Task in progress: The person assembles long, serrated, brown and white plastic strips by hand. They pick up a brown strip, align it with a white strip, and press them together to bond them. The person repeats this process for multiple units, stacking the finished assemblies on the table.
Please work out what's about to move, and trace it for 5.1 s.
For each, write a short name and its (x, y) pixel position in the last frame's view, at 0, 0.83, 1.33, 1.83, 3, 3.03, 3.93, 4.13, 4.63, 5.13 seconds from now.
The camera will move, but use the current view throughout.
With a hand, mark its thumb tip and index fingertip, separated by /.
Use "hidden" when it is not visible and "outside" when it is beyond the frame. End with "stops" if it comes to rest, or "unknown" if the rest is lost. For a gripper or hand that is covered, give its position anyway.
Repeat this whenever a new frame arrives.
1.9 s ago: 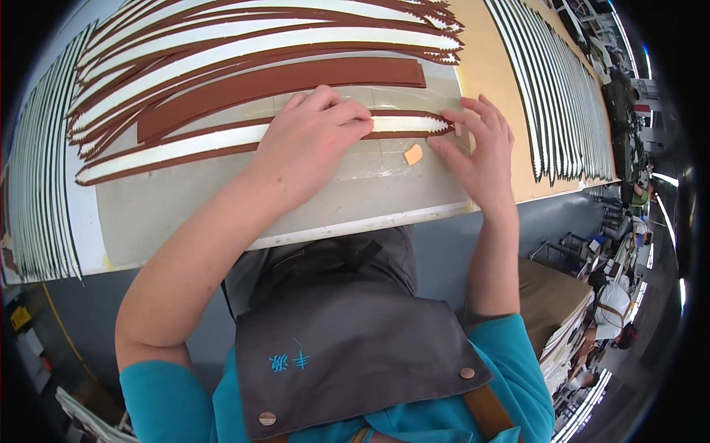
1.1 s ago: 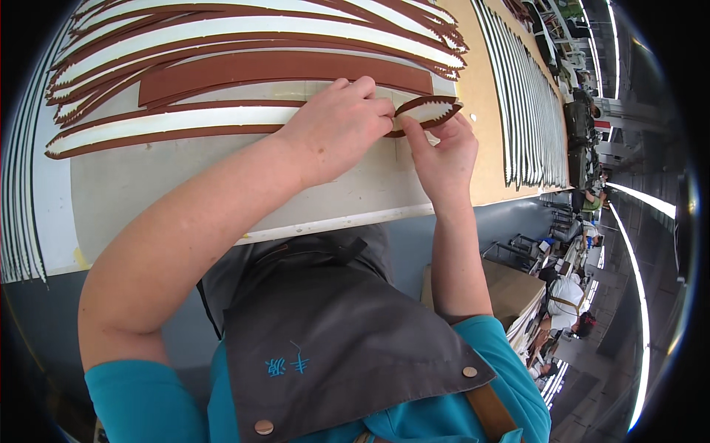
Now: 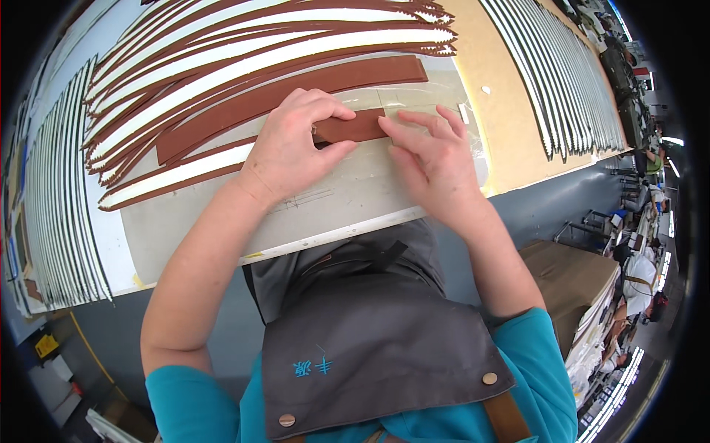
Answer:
brown strip with white core and serrated tips: (246, 152) (227, 159) (228, 162) (237, 166) (243, 147) (242, 147) (250, 165) (250, 165) (242, 167) (241, 167)
left hand: (341, 145)/(347, 119) (334, 149)/(333, 118) (316, 150)/(321, 133) (310, 162)/(320, 137) (319, 130)/(318, 114) (320, 133)/(320, 116) (306, 158)/(318, 130) (305, 160)/(318, 132) (292, 177)/(304, 151) (294, 189)/(303, 149)
right hand: (399, 148)/(384, 124) (393, 156)/(379, 123) (401, 158)/(380, 122) (362, 177)/(346, 130) (390, 119)/(393, 103) (391, 122)/(393, 107) (383, 167)/(379, 130) (384, 169)/(379, 130) (389, 165)/(384, 130) (392, 164)/(385, 130)

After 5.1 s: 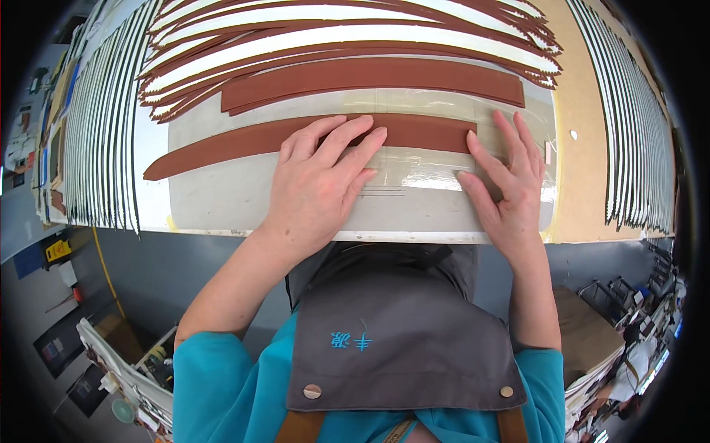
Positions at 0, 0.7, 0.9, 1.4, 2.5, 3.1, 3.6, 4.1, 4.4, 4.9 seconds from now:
small orange chalk piece: hidden hidden hidden hidden (425, 108) (412, 104) (411, 104) (409, 139) stops
left hand: (359, 173)/(379, 136) (344, 173)/(359, 134) (348, 174)/(362, 136) (364, 171)/(379, 133) (391, 176)/(389, 130) (397, 180)/(393, 129) (397, 180)/(393, 131) (380, 166)/(385, 129) unknown
right hand: (463, 177)/(466, 141) (451, 179)/(456, 141) (451, 179)/(459, 142) (466, 173)/(468, 138) (422, 111)/(424, 102) (409, 102)/(417, 100) (412, 101)/(420, 99) (411, 132)/(419, 133) stops

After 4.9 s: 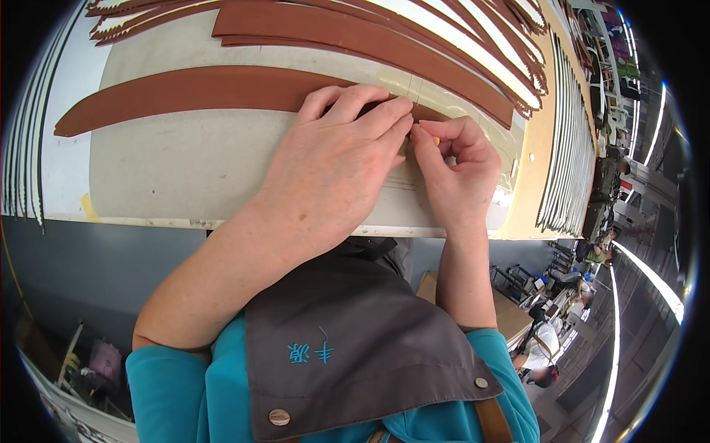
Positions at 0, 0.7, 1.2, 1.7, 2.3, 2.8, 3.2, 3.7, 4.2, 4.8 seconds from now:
brown strip with white core and serrated tips: (277, 89) (277, 89) (277, 89) (277, 89) (300, 88) hidden (330, 118) (365, 136) (394, 118) (399, 119)
small orange chalk piece: (430, 140) (434, 105) (435, 107) (514, 164) (513, 183) stops
left hand: (387, 159)/(403, 119) (391, 160)/(407, 120) (391, 159)/(407, 120) (381, 144)/(398, 116) (356, 109)/(357, 77) unknown
right hand: (417, 129)/(425, 133) (425, 98)/(431, 101) (423, 100)/(428, 101) (508, 166)/(509, 164) (453, 174)/(452, 172) (457, 163)/(517, 101) (436, 165)/(460, 130) (447, 192)/(472, 163) (464, 182)/(494, 160) (468, 180)/(490, 161)

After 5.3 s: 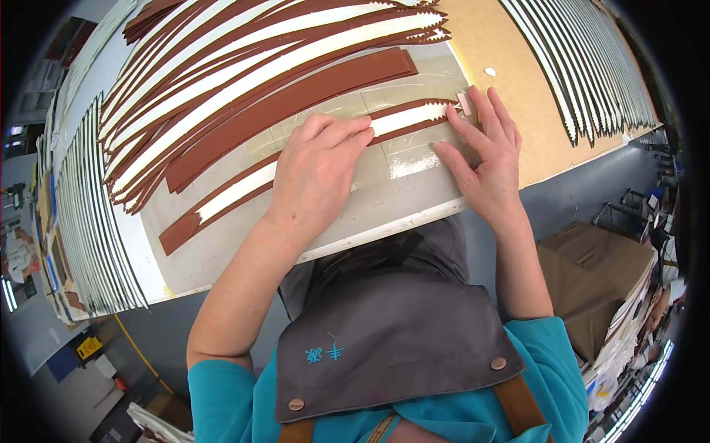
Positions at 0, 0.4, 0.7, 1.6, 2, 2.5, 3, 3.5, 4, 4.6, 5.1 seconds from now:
brown strip with white core and serrated tips: (305, 158) (291, 162) (283, 164) (258, 176) (257, 178) (259, 176) (253, 175) (254, 178) (252, 179) (246, 182) (256, 184)
left hand: (352, 151)/(368, 133) (354, 165)/(373, 133) (358, 154)/(376, 130) (371, 132)/(357, 109) (347, 146)/(347, 121) (341, 153)/(343, 128) (297, 160)/(298, 135) (305, 170)/(314, 150) (297, 195)/(306, 160) (308, 170)/(304, 148) (301, 179)/(307, 154)
right hand: (439, 146)/(448, 112) (447, 132)/(451, 97) (436, 118)/(438, 90) (385, 148)/(378, 121) (381, 179)/(380, 129) (379, 181)/(375, 135) (381, 172)/(375, 131) (380, 175)/(372, 131) (389, 175)/(360, 130) (382, 137)/(371, 105) (385, 164)/(376, 137)

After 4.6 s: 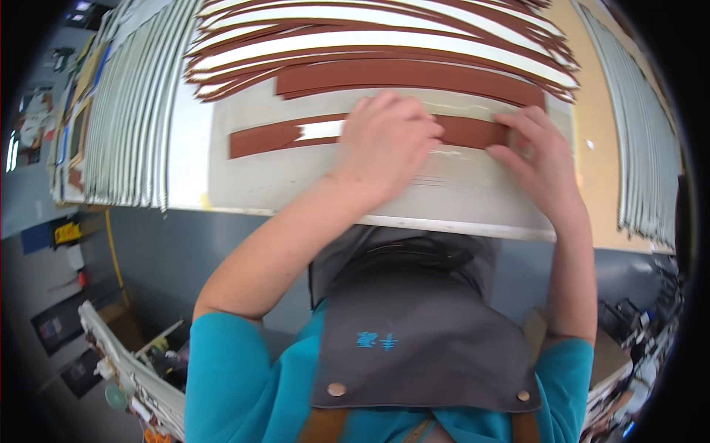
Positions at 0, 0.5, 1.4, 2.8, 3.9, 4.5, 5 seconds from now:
left hand: (428, 147)/(436, 125) (418, 152)/(436, 132) (404, 148)/(428, 128) (396, 160)/(417, 132) (412, 164)/(428, 130) (410, 156)/(422, 127) (410, 158)/(423, 127)
right hand: (498, 153)/(502, 122) (492, 175)/(497, 150) (483, 183)/(490, 150) (490, 182)/(499, 151) (475, 190)/(481, 133) (575, 180)/(585, 164) (574, 179)/(580, 176)

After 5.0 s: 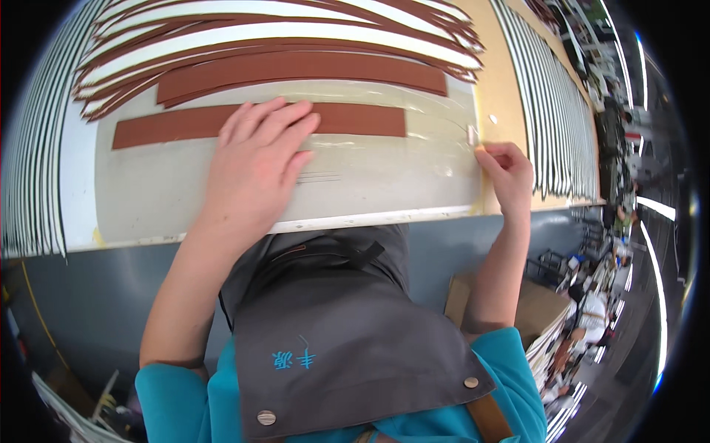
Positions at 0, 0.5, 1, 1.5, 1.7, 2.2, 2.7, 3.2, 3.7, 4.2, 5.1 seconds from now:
small orange chalk piece: (480, 150) (331, 100) (328, 102) (329, 97) (327, 122) (323, 130) (330, 105) (320, 102) (320, 101) (352, 90) (489, 152)
left hand: (300, 154)/(312, 119) (320, 156)/(323, 121) (326, 159)/(324, 122) (324, 159)/(323, 122) (317, 154)/(321, 121) unknown
right hand: (478, 152)/(484, 150) (345, 94)/(350, 94) (344, 97)/(349, 96) (350, 91)/(357, 93) (349, 115)/(355, 115) (343, 126)/(349, 127) (352, 102)/(358, 101) (345, 96)/(350, 98) (344, 96)/(351, 98) (379, 85)/(381, 84) (387, 131)/(397, 101)

